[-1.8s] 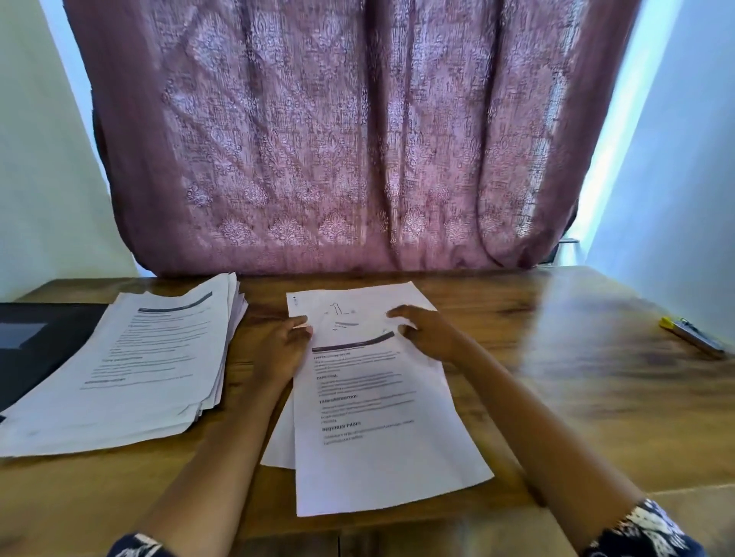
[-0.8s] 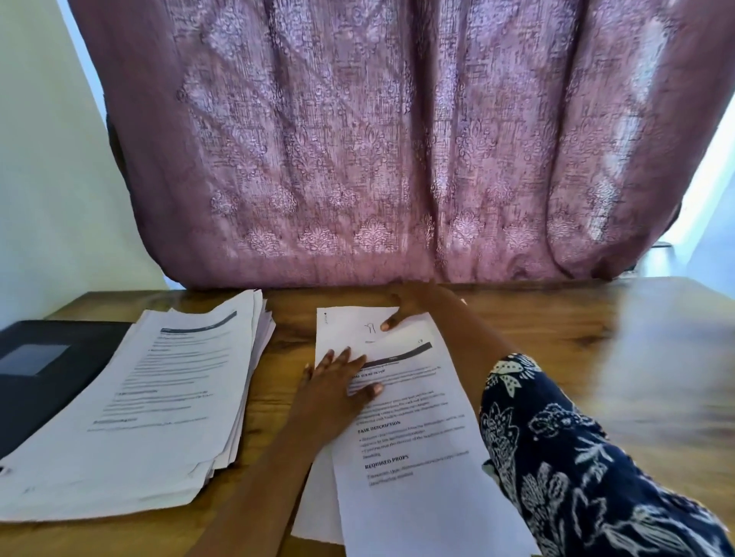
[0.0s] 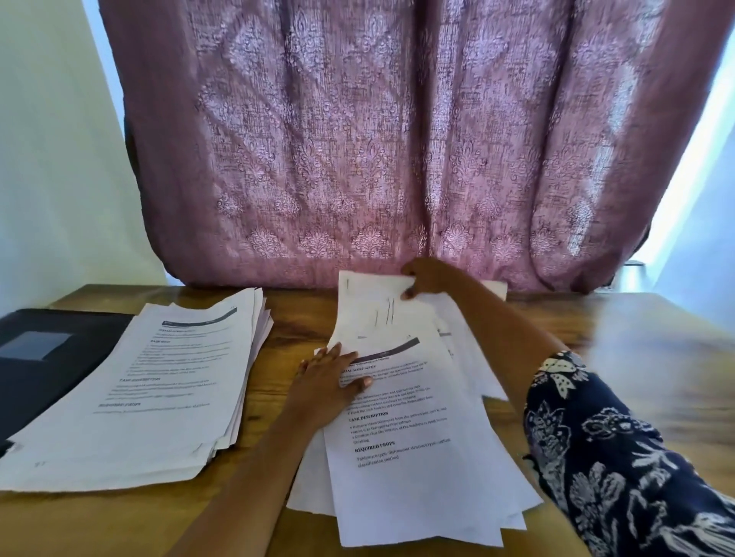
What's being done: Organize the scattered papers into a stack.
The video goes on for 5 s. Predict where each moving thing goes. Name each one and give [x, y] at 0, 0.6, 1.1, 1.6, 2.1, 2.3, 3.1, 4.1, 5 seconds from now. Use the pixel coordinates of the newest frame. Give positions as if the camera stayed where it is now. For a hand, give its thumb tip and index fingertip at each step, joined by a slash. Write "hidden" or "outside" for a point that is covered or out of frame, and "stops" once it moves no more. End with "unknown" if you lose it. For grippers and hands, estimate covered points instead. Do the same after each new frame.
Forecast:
sheet with human figure drawing: [396, 312] [492, 235] [410, 407] [401, 405] [220, 336] [180, 375] [191, 378] [381, 371] [386, 382]
printed sheet with bold dark header: [408, 425] [402, 421] [415, 505] [400, 521] hidden hidden hidden hidden hidden
thick stack of papers: [161, 388] [161, 388] [161, 388] [161, 388] [161, 388] [161, 388] [172, 408] [384, 399] [390, 406]
small bunch of loose papers: [402, 436] [402, 436] [407, 445] [402, 440] [195, 359] [160, 389] hidden hidden hidden
left hand: [371, 375]/[357, 348] [321, 360]/[317, 343] [360, 398]/[340, 360] [362, 399]/[346, 353] [145, 328]/[128, 298] [123, 375]/[89, 354] [151, 386]/[132, 362] [327, 339]/[318, 337] [342, 373]/[328, 342]
right hand: [401, 298]/[403, 276] [526, 187]/[538, 168] [455, 375]/[492, 351] [445, 396]/[449, 354] [266, 328]/[283, 295] [225, 358]/[257, 332] [235, 366]/[270, 327] [420, 360]/[448, 328] [427, 362]/[428, 354]

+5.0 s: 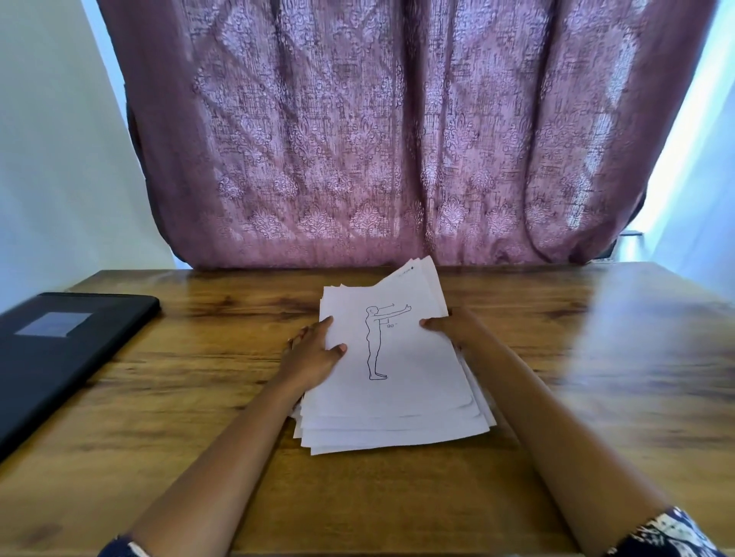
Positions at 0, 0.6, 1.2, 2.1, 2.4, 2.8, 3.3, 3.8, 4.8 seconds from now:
sheet with human figure drawing: [385, 348] [377, 293] [387, 260] [392, 261] [389, 263] [388, 254] [395, 257] [402, 265] [394, 274]
thick stack of papers: [388, 368] [380, 311] [390, 259] [392, 260] [389, 262] [388, 253] [396, 255] [403, 263] [395, 273]
left hand: [342, 340]/[329, 313] [342, 291]/[337, 285] [357, 264]/[339, 252] [367, 294]/[358, 284] [364, 298]/[350, 302] [357, 306]/[350, 302] [353, 284]/[328, 264] [384, 155]/[346, 101] [355, 232]/[341, 220]
right hand: [423, 328]/[424, 321] [424, 286]/[424, 266] [432, 255]/[444, 247] [430, 267]/[438, 261] [425, 276]/[428, 286] [425, 264]/[426, 278] [452, 254]/[441, 260] [451, 262]/[441, 265] [450, 267]/[440, 276]

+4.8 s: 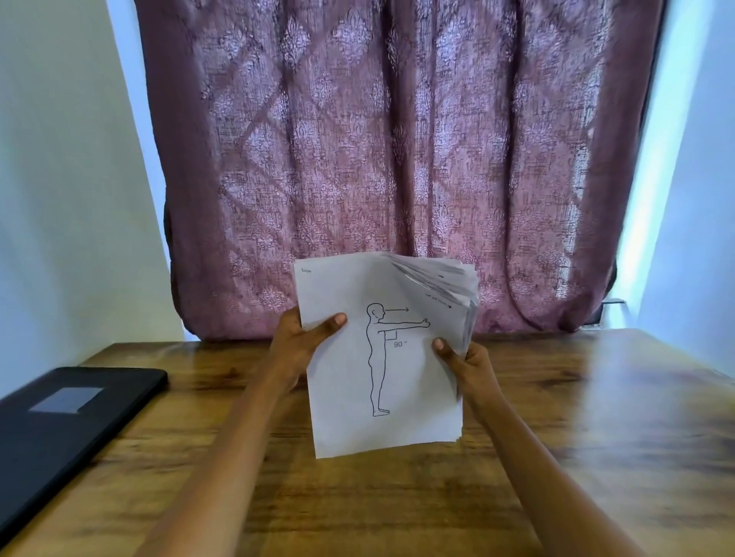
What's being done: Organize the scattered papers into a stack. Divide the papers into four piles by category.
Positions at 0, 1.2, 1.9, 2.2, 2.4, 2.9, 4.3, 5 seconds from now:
sheet with human figure drawing: [385, 356] [400, 374] [400, 489] [381, 467] [371, 504] [309, 525] [309, 525] [475, 474]
thick stack of papers: [385, 356] [400, 369] [404, 496] [390, 471] [377, 504] [348, 520] [348, 520] [476, 506]
left hand: [352, 316]/[340, 305] [350, 314]/[346, 306] [349, 420]/[335, 392] [333, 410]/[336, 411] [323, 433]/[324, 412] [20, 461]/[3, 439] [287, 420]/[270, 403] [410, 434]/[385, 401]
right hand: [435, 347]/[431, 352] [451, 300]/[469, 278] [453, 427]/[464, 435] [443, 410]/[447, 412] [437, 433]/[446, 429] [180, 485]/[190, 454] [357, 412]/[373, 377] [511, 425]/[533, 431]

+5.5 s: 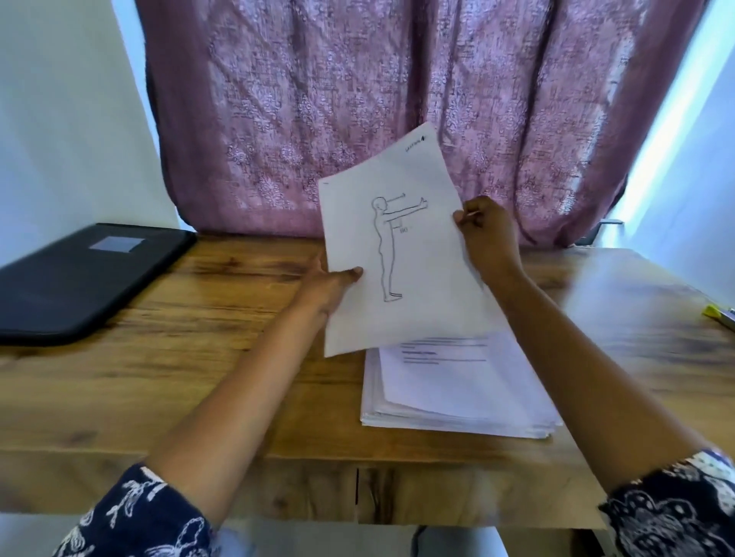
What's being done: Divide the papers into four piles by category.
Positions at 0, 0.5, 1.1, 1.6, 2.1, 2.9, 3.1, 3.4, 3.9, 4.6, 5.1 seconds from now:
sheet with human figure drawing: [400, 250] [241, 312] [216, 286] [213, 282] [199, 277] [211, 283] stops
printed sheet with bold dark header: [454, 368] [454, 368] [454, 368] [454, 368] [454, 368] [533, 340] [556, 334] [534, 289] [358, 310] [341, 286] [333, 282]
left hand: [359, 273]/[335, 256] [216, 311]/[178, 278] [202, 302]/[181, 284] [201, 299]/[175, 279] [231, 291]/[222, 272] [497, 332]/[479, 306] [519, 330]/[494, 302] [493, 300]/[473, 271] [315, 292]/[307, 271] [324, 307]/[309, 284] [312, 306]/[297, 286]
right hand: [454, 214]/[454, 215] [297, 284]/[310, 260] [232, 294]/[257, 278] [224, 291]/[252, 271] [279, 268]/[279, 262] [584, 322]/[598, 322] [617, 314]/[621, 315] [609, 247]/[604, 248] [415, 295]/[416, 272] [356, 304]/[373, 284] [349, 301]/[364, 280]

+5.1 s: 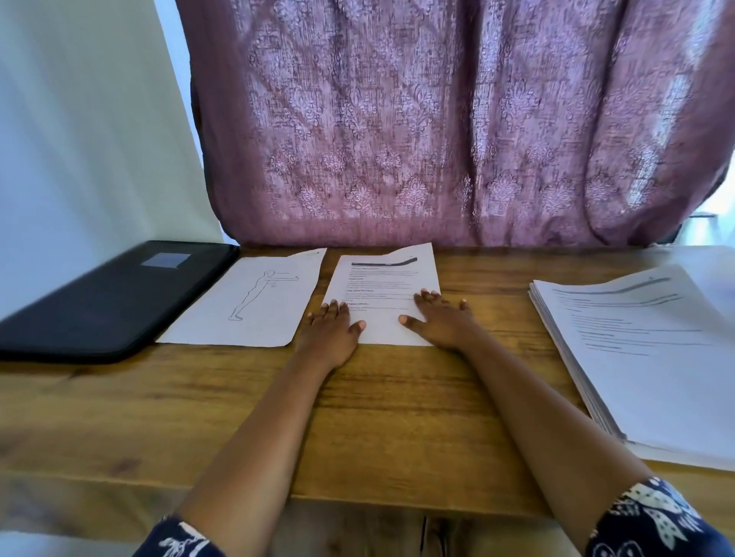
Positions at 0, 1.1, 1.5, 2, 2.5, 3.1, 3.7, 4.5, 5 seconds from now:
printed sheet with thin header: [649, 356] [680, 358] [732, 369] outside [604, 275] [512, 300] [508, 294] [516, 295] [516, 295]
thick stack of papers: [645, 368] [645, 368] [645, 368] [645, 368] [645, 368] [645, 368] [645, 368] [718, 370] [734, 383]
left hand: [362, 320]/[345, 299] [644, 361]/[618, 327] [709, 382]/[680, 351] [698, 371]/[672, 346] [546, 297]/[525, 265] [476, 310]/[462, 295] [426, 303]/[401, 286] outside/[697, 336] [721, 393]/[706, 343]
right hand: [402, 315]/[416, 291] outside outside outside [732, 259]/outside [516, 301]/[531, 293] [506, 300]/[523, 287] outside outside

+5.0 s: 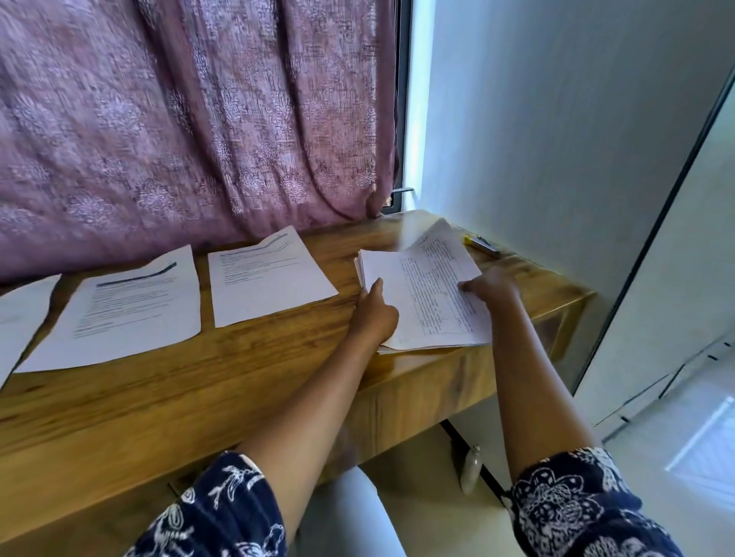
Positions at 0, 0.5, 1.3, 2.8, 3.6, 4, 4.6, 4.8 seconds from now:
sheet with dense text table: [431, 291] [404, 269] [150, 395] [366, 261] [365, 251] [367, 248] [362, 252] [362, 252]
thick stack of papers: [428, 296] [400, 276] [150, 410] [136, 370] stops
left hand: [386, 304]/[378, 274] [328, 255]/[304, 245] outside [323, 267]/[305, 246] [315, 274]/[297, 259] [317, 273]/[298, 258] [147, 280]/[141, 273] outside/[5, 339]
right hand: [460, 285]/[474, 288] [440, 270]/[441, 261] [176, 355]/[177, 338] [405, 234]/[414, 227] [341, 260]/[349, 247] [341, 259]/[350, 246] [256, 279]/[257, 268] [173, 307]/[172, 304]

